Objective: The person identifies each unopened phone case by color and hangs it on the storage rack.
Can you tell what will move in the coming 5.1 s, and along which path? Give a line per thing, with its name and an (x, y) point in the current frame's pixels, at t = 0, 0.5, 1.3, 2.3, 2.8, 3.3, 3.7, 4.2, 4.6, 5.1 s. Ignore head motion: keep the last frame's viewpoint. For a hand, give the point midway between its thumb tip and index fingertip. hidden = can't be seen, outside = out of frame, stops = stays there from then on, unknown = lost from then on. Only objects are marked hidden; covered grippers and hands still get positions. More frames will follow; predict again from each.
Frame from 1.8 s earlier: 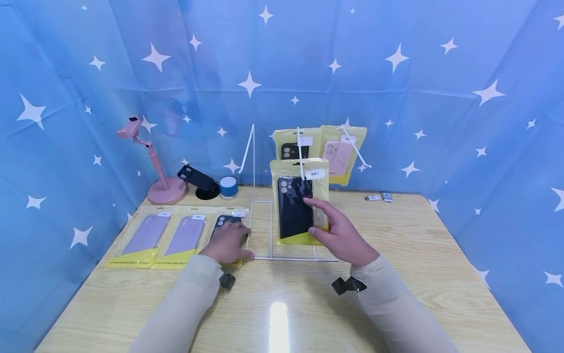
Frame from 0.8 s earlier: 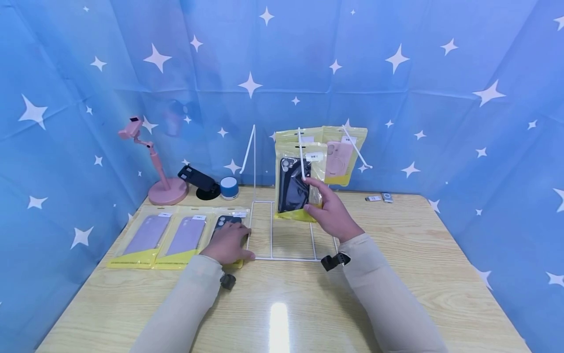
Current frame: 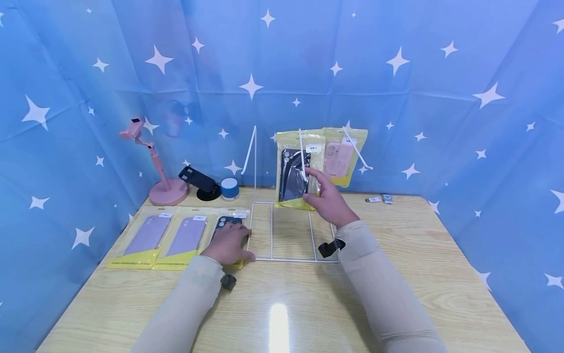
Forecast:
black phone case in yellow packet: (299, 172) (299, 167) (300, 160) stops
left hand: (260, 245) (261, 245) (260, 245) (260, 245) (260, 244) (250, 227) (232, 222) (234, 227) stops
right hand: (310, 181) (311, 180) (326, 209) (342, 245) stops

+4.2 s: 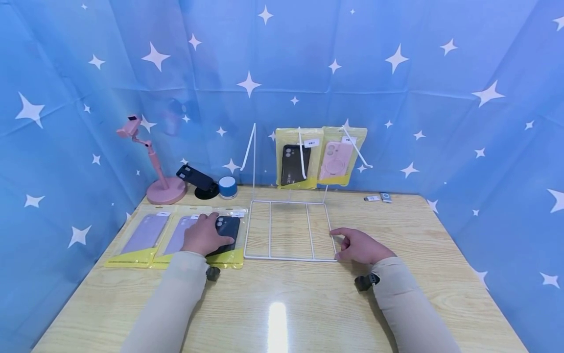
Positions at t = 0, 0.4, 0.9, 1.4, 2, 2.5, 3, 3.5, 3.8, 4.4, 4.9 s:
black phone case in yellow packet: (225, 235) (226, 235) (227, 234) (227, 234) (230, 221) (234, 210) (255, 214) (278, 224) (287, 226) (294, 216) (295, 211)
left hand: (232, 226) (232, 227) (234, 225) (235, 221) (231, 211) (235, 204) (253, 210) (273, 219) (279, 223) (286, 213) (289, 207)

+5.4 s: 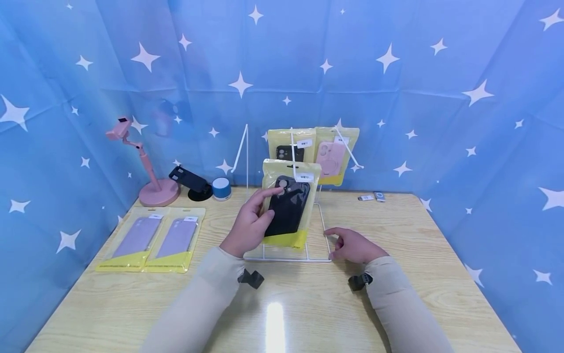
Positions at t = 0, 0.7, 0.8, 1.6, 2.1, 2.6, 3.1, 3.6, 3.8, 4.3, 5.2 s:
black phone case in yellow packet: (288, 205) (290, 190) (290, 187) (290, 172) (290, 167) (289, 164) stops
left hand: (284, 199) (288, 185) (288, 183) (289, 170) (289, 167) (285, 173) (273, 186) (251, 193) (243, 193) (212, 195) (183, 214)

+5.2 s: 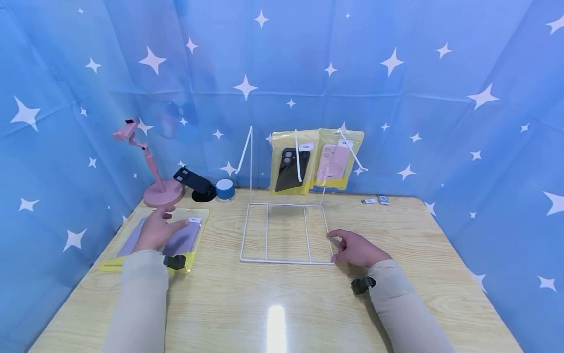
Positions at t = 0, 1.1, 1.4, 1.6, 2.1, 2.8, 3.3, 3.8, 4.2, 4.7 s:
purple phone case in yellow packet: (182, 238) (185, 238) (187, 238) (188, 238) (190, 238) (192, 238) (197, 236) (208, 222) (216, 214) (225, 214)
left hand: (187, 214) (187, 226) (188, 226) (190, 225) (191, 225) (195, 224) (201, 219) (212, 209) (216, 202) (222, 204)

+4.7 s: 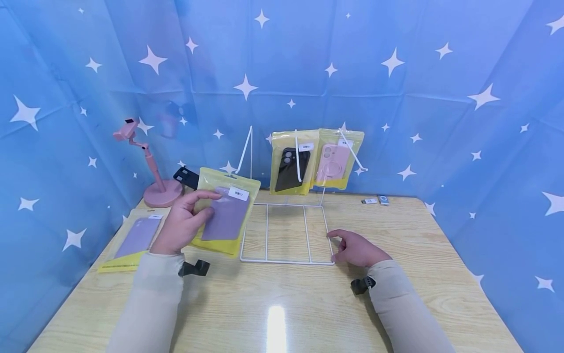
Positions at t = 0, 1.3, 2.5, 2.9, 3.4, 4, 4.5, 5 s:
purple phone case in yellow packet: (225, 214) (234, 213) (241, 196) (244, 190) (246, 178) (246, 168) (248, 162) (250, 159)
left hand: (222, 204) (231, 204) (239, 186) (243, 178) (245, 166) (247, 157) (249, 157) (230, 165)

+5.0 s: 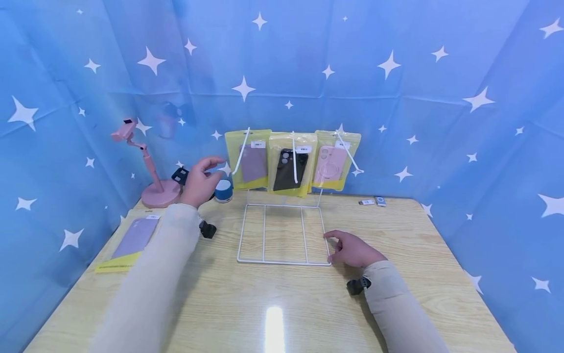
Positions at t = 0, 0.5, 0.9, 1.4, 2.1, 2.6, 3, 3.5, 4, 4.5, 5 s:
purple phone case in yellow packet: (135, 239) (135, 239) (135, 239) (138, 239) (140, 238) (145, 239) (146, 239) (155, 234) (179, 219) (192, 217) (201, 219)
left hand: (228, 165) (186, 193) (159, 212) (143, 226) (140, 229) (147, 228) (149, 227) (155, 216) (182, 205) (196, 205) (204, 208)

